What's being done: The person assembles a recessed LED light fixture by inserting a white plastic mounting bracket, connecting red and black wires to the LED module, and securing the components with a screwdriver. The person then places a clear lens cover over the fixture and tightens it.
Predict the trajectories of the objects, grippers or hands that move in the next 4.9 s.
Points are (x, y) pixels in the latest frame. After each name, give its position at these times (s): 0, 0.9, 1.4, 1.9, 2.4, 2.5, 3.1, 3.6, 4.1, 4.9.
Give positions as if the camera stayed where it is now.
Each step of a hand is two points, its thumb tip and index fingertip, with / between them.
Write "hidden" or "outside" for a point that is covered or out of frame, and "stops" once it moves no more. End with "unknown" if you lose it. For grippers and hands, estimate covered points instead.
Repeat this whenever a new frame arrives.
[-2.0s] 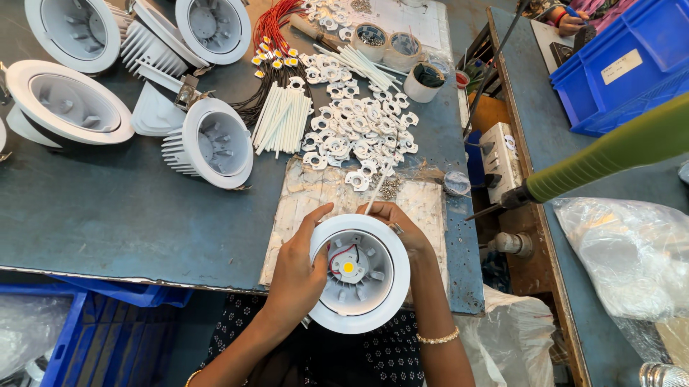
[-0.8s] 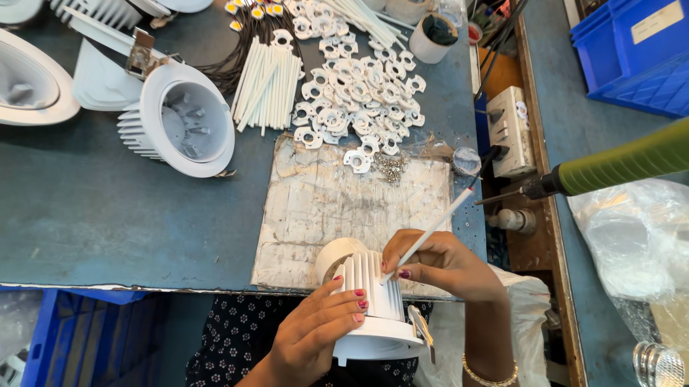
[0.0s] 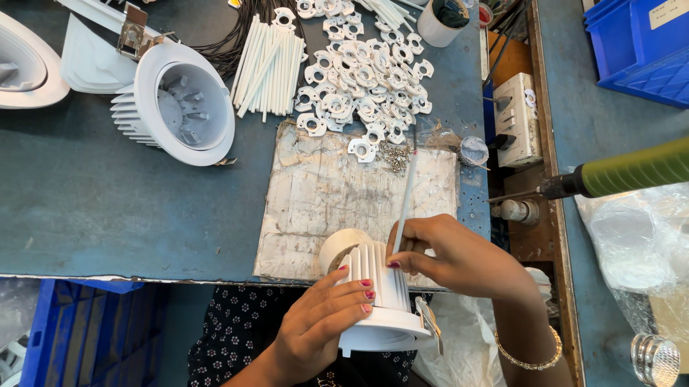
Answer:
white LED downlight housing with wires: (375, 300) (371, 299) (369, 299) (368, 307) (368, 308) (367, 308) (367, 309) (368, 310) (366, 313) (364, 286)
thin white sleeve tube: (404, 210) (396, 210) (407, 238) (396, 211) (424, 216) (424, 217) (413, 220) (426, 217) (428, 228) (386, 172)
left hand: (349, 308)/(366, 306) (348, 303)/(361, 297) (349, 303)/(362, 296) (341, 302)/(358, 297) (337, 304)/(356, 299) (338, 304)/(356, 298) (336, 305)/(356, 298) (336, 305)/(357, 298) (333, 304)/(354, 292) (327, 264)/(345, 232)
right hand: (392, 264)/(396, 257) (389, 263)/(400, 254) (382, 260)/(403, 262) (379, 264)/(383, 262) (390, 267)/(387, 265) (388, 267)/(387, 264) (387, 273)/(376, 259) (396, 259)/(390, 257) (394, 266)/(384, 262) (391, 216)/(370, 205)

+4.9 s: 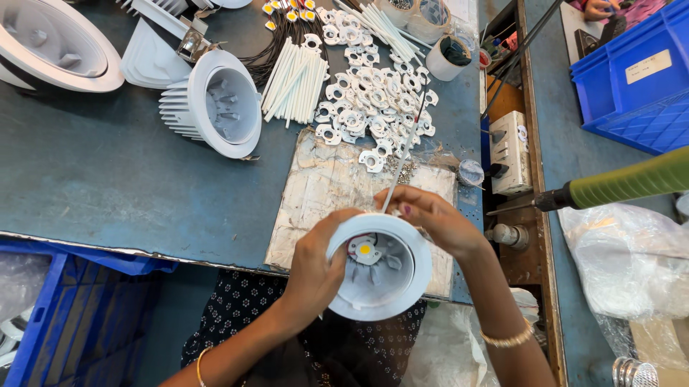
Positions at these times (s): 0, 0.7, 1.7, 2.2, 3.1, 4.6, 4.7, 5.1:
white LED downlight housing with wires: (375, 267) (376, 268) (378, 271) (377, 258) (378, 253) stops
thin white sleeve tube: (398, 172) (391, 168) (392, 174) (411, 187) (401, 178) (414, 180) (407, 180) (413, 186)
left hand: (343, 246)/(362, 218) (343, 245)/(364, 215) (347, 246)/(364, 217) (345, 257)/(361, 241) (349, 256)/(365, 242) (345, 254)/(361, 232) stops
right hand: (401, 209)/(381, 202) (385, 200)/(384, 207) (381, 210)/(381, 219) (399, 226)/(388, 226) (384, 224)/(384, 230) (388, 221)/(388, 222) stops

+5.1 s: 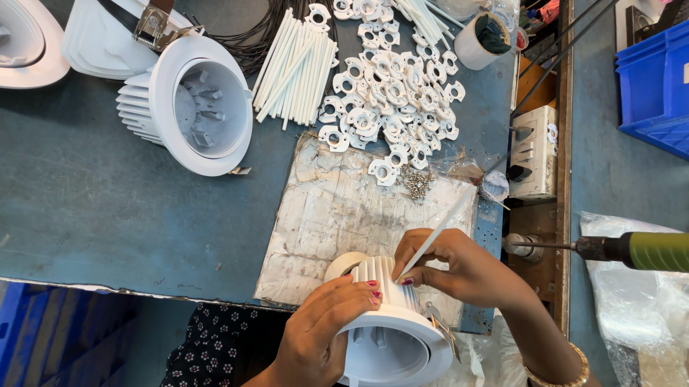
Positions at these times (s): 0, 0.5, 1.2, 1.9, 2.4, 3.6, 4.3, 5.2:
white LED downlight housing with wires: (388, 322) (387, 321) (387, 318) (388, 319) (389, 320) (393, 327) (389, 349) (389, 349)
thin white sleeve tube: (434, 236) (431, 228) (416, 224) (437, 232) (439, 234) (427, 203) (592, 189) outside
left hand: (343, 317)/(367, 301) (343, 312)/(366, 295) (344, 312)/(366, 298) (344, 313)/(365, 298) (345, 313)/(366, 300) (346, 300)/(371, 270) (362, 275)/(389, 254) (487, 193)/(500, 178)
right hand: (406, 282)/(399, 276) (396, 277)/(395, 274) (391, 280)/(404, 282) (413, 272)/(402, 270) (398, 279)/(400, 280) (412, 236)/(399, 236) (573, 201)/(549, 168) outside

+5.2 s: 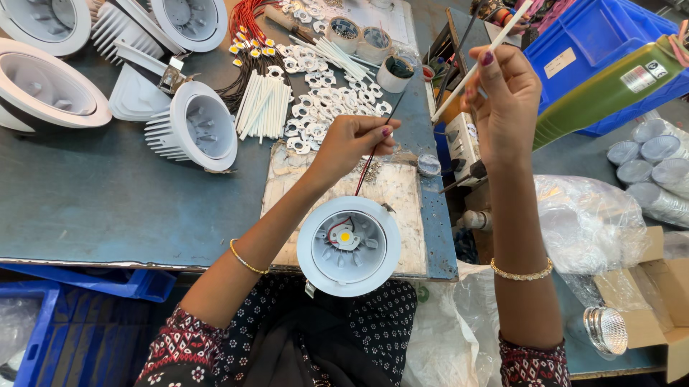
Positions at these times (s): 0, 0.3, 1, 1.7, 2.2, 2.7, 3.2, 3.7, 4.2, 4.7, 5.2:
white LED downlight housing with wires: (349, 246) (349, 246) (349, 246) (349, 246) (349, 246) (349, 246) (349, 246) (349, 246) (355, 244) (347, 257) (354, 262)
thin white sleeve tube: (481, 60) (472, 54) (463, 52) (466, 49) (462, 52) (453, 60) (432, 85) (421, 91) (371, 162) (370, 171) (383, 189)
left hand: (385, 131)/(394, 124) (393, 126)/(402, 120) (398, 130)/(406, 125) (398, 131)/(405, 126) (399, 131)/(407, 126) (395, 138)/(405, 113) (395, 143)/(400, 106) (374, 164)/(381, 165) (341, 231)/(338, 196) (318, 249)/(338, 218) (328, 263)/(346, 246)
right hand: (491, 55)/(478, 56) (489, 37)/(473, 44) (480, 32)/(466, 42) (479, 33)/(467, 43) (477, 35)/(464, 43) (459, 50)/(449, 53) (438, 76)/(428, 77) (411, 112)/(403, 108) (374, 158)/(366, 164) (366, 188)/(357, 192) (375, 218)/(364, 218)

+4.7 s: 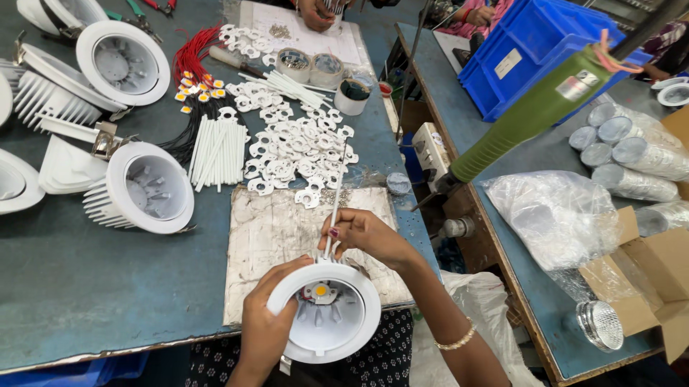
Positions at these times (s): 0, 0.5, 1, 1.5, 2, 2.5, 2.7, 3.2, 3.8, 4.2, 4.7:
thin white sleeve tube: (335, 211) (350, 229) (361, 237) (347, 236) (354, 242) (347, 250) (349, 241) (353, 238) (352, 246) (344, 248) (343, 241)
left hand: (291, 304)/(308, 267) (304, 318)/(320, 298) (305, 324)/(321, 304) (306, 322)/(322, 303) (306, 324)/(322, 303) (308, 324)/(324, 304) (308, 323)/(324, 304) (307, 324)/(324, 306) (308, 322)/(324, 304) stops
right hand: (333, 230)/(325, 234) (345, 262)/(335, 262) (349, 273)/(339, 273) (341, 273)/(336, 272) (339, 276)/(340, 270) (337, 277)/(331, 271) (337, 280)/(341, 271) (331, 278)/(341, 273) (339, 283)/(338, 274) (336, 281)/(337, 273) (337, 278)/(332, 272)

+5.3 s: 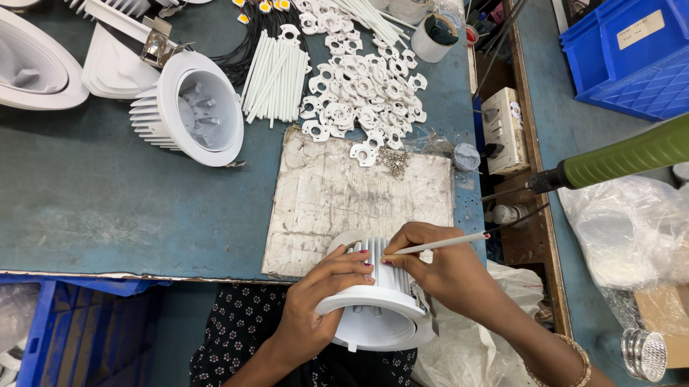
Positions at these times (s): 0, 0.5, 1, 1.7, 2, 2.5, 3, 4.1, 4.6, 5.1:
thin white sleeve tube: (436, 244) (437, 221) (438, 224) (422, 209) (421, 216) (418, 216) (421, 215) (420, 217) (429, 227) (426, 214)
right hand: (391, 264)/(390, 256) (389, 268)/(402, 260) (405, 266)/(394, 260) (391, 260)/(391, 258) (403, 267)/(390, 259) (397, 268)/(389, 256) (395, 269)/(390, 258) (394, 267)/(395, 256) (398, 270)/(392, 261) (407, 260)/(393, 255)

